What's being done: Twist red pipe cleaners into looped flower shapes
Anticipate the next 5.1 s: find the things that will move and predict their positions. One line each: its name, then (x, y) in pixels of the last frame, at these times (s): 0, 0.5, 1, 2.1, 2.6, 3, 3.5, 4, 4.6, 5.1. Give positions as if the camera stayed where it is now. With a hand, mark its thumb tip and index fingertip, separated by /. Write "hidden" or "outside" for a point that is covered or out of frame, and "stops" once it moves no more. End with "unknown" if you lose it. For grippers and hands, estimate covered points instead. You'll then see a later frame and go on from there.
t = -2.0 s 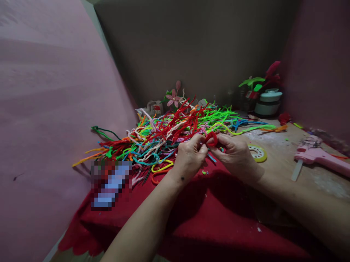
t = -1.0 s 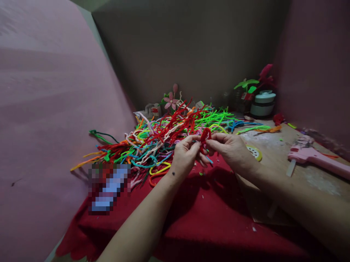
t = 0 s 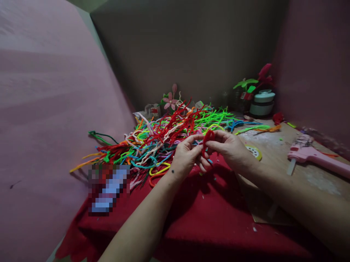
red pipe cleaner petal: (208, 139) (208, 142) (206, 143) (200, 149) (200, 145) (200, 147) (202, 148) (202, 147) (202, 151) (202, 152)
left hand: (209, 145)/(206, 138) (204, 145)/(200, 147) (205, 152)/(199, 152) (201, 142)/(196, 148) (201, 148)/(200, 152) (199, 154)/(201, 154) (201, 154)/(204, 153) (204, 151)/(204, 152) (200, 157)/(204, 155) (200, 157)/(204, 156)
right hand: (206, 143)/(206, 142) (204, 145)/(205, 147) (202, 148)/(203, 148) (200, 156)/(206, 160) (201, 153)/(206, 157) (202, 157)/(206, 160) (201, 159)/(207, 161) (202, 158)/(206, 160) (204, 162)/(207, 163) (204, 164)/(207, 164)

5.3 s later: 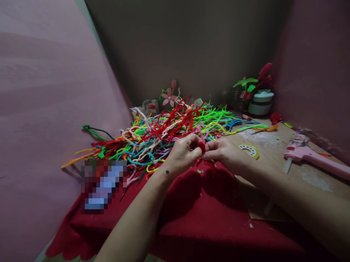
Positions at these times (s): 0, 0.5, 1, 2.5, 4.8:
left hand: (200, 152)/(203, 149) (206, 148)/(206, 149) (203, 140)/(195, 149) (203, 142)/(201, 149) (211, 150)/(215, 149)
right hand: (203, 159)/(207, 160) (199, 158)/(203, 161) (197, 154)/(203, 160) (201, 155)/(210, 160) unknown

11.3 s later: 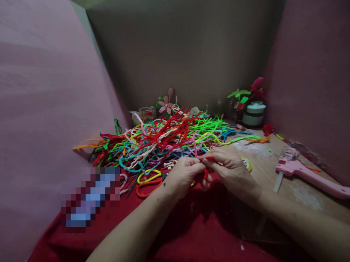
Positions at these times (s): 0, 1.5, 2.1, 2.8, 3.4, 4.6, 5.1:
red pipe cleaner petal: (208, 162) (210, 159) (207, 161) (210, 155) (207, 158) (229, 145) (229, 145)
left hand: (208, 169)/(212, 178) (200, 168)/(201, 172) (194, 152)/(200, 165) (206, 162)/(209, 177) (207, 168)/(207, 176) (175, 126)/(176, 127) (177, 135)/(177, 138)
right hand: (205, 160)/(202, 167) (204, 164)/(207, 168) (205, 162)/(211, 165) (205, 159)/(209, 165) (204, 159)/(206, 166) (199, 185)/(206, 196) (200, 179)/(210, 192)

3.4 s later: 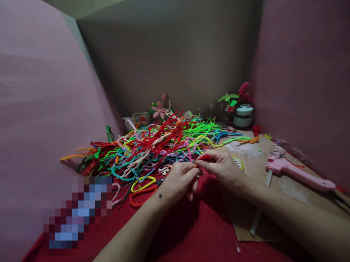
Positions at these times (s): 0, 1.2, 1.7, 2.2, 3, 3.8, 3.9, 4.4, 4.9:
red pipe cleaner petal: (201, 161) (222, 147) stops
long red pipe cleaner: hidden (171, 129) (176, 131) (202, 140) (192, 153) (184, 155) (185, 156) (186, 154) (184, 148)
left hand: (201, 171)/(201, 179) (169, 131)/(170, 131) (170, 139)/(171, 142) (198, 154)/(196, 157) (183, 140)/(181, 145) (175, 141)/(171, 136) (175, 140)/(171, 137) (181, 136)/(177, 130) (177, 129)/(173, 120)
right hand: (197, 162)/(200, 169) (193, 189)/(200, 199) (194, 183)/(204, 195) (211, 138)/(203, 138) (196, 165)/(206, 181) (198, 165)/(200, 165) (197, 165)/(200, 165) (193, 173)/(200, 180) (195, 167)/(194, 173)

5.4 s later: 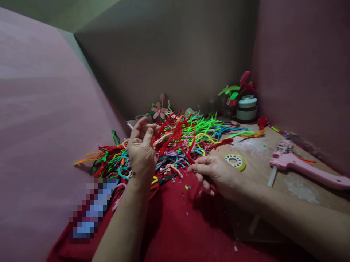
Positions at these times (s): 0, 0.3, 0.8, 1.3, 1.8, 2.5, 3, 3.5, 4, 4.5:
long red pipe cleaner: (190, 151) (194, 142) (184, 141) (184, 142) (182, 145) (189, 146) (193, 146) (192, 147) (194, 141) (191, 152)
left hand: (153, 129)/(146, 122) (187, 158)/(188, 152) (193, 155)/(190, 157) (193, 152)/(188, 159) (189, 150)/(182, 154) (196, 154)/(191, 157) (197, 152)/(196, 157) (197, 154)/(194, 159) (195, 157)/(200, 157) (194, 166)/(191, 170)
right hand: (188, 169)/(189, 173) (192, 163)/(192, 169) (195, 160)/(191, 167) (192, 160)/(192, 170) (193, 166)/(192, 169) (194, 164)/(194, 171) (197, 160)/(197, 167) (197, 161)/(198, 168) (199, 161)/(202, 167) (198, 166)/(201, 173)

